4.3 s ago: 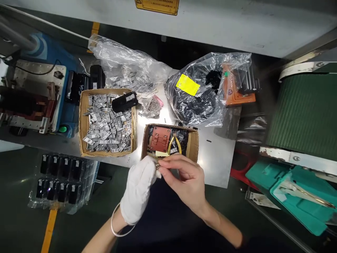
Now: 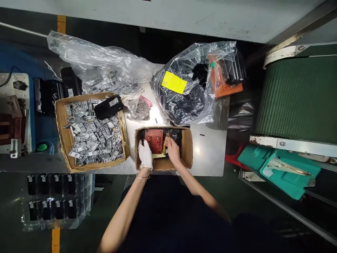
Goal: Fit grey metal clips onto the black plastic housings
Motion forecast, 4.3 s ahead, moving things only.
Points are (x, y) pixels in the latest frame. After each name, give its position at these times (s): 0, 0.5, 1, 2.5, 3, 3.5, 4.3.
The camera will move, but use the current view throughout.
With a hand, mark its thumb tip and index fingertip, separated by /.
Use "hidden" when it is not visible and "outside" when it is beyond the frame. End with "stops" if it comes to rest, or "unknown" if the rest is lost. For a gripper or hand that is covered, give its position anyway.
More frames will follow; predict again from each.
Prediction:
grey metal clip: hidden hidden hidden hidden (185, 175) (158, 172) (161, 170)
right hand: (168, 136)/(162, 136) (162, 143)/(161, 143) (172, 147)/(167, 145) unknown

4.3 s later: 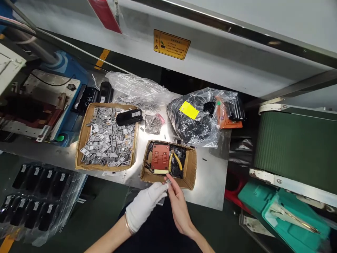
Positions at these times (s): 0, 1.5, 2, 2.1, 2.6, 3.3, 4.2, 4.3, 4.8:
grey metal clip: (167, 183) (164, 158) (165, 158) (165, 159) (166, 157) hidden hidden hidden hidden
left hand: (162, 192)/(170, 186) (155, 155)/(156, 153) (159, 157)/(157, 154) (161, 157)/(159, 155) (157, 153)/(159, 153) (106, 144)/(107, 139) (102, 146)/(106, 144) (105, 145)/(109, 144) (148, 148)/(149, 143)
right hand: (169, 181)/(166, 173) (167, 154)/(164, 154) (169, 157)/(164, 155) (170, 157)/(164, 155) (168, 155)/(163, 153) (125, 141)/(128, 141) (154, 123)/(153, 124) (154, 121)/(152, 122) (151, 147)/(148, 144)

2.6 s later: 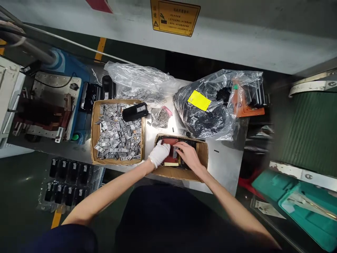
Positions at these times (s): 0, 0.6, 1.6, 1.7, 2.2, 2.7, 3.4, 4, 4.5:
thin metal pin with spring: hidden hidden hidden hidden (155, 148) (179, 173) (172, 171) (166, 172) (165, 174)
left hand: (166, 148)/(168, 148) (115, 143)/(115, 137) (111, 144)/(115, 142) (114, 144)/(118, 142) (154, 150)/(155, 143) (171, 174)/(175, 170) (162, 173)/(168, 168) (164, 178)/(165, 174) (161, 176)/(163, 181)
right hand: (176, 149)/(172, 148) (132, 138)/(136, 137) (161, 116)/(159, 118) (160, 115)/(158, 115) (157, 149)/(154, 145) (181, 176)/(177, 169) (172, 173)/(170, 169) (169, 169)/(178, 187) (172, 175)/(165, 185)

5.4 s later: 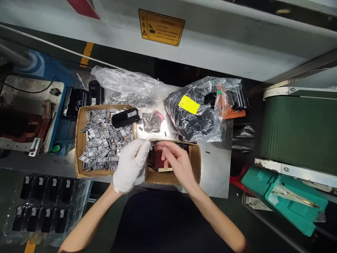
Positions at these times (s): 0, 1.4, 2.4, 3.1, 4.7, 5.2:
left hand: (146, 142)/(145, 154) (162, 162)/(162, 167) (159, 150)/(159, 157) (153, 152)/(155, 151) unknown
right hand: (165, 150)/(160, 153) (153, 122)/(154, 117) (168, 154)/(166, 156) (174, 152)/(169, 154) unknown

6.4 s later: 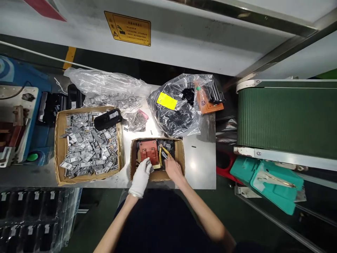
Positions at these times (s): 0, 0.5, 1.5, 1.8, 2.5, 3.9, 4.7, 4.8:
grey metal clip: (164, 155) (154, 151) (153, 156) (152, 152) hidden hidden hidden hidden
left hand: (149, 164)/(149, 159) (141, 151)/(143, 147) unknown
right hand: (165, 160)/(165, 156) (156, 153)/(154, 151) (156, 151)/(153, 151) (154, 150)/(151, 150) (90, 118)/(97, 109) (127, 99)/(129, 102) (123, 107)/(123, 103) (124, 107)/(124, 103)

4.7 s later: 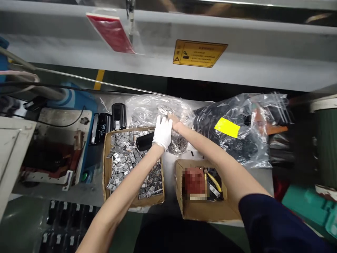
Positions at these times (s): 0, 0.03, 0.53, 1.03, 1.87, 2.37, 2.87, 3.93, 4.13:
grey metal clip: hidden hidden hidden (172, 113) (220, 193) (222, 204) stops
small metal spring: hidden hidden hidden hidden hidden hidden hidden (243, 240) (232, 234)
left hand: (168, 132)/(170, 122) (168, 132)/(169, 125) (163, 134)/(167, 134) (163, 142)/(165, 143) (196, 205)/(200, 193) (178, 220)/(184, 210) (172, 213)/(179, 205) unknown
right hand: (163, 127)/(162, 122) (164, 127)/(162, 122) (173, 128)/(164, 120) (171, 120)/(170, 114) (215, 199)/(218, 178) (173, 143)/(174, 141) (177, 145)/(175, 143) (240, 238)/(249, 244) (232, 235)/outside

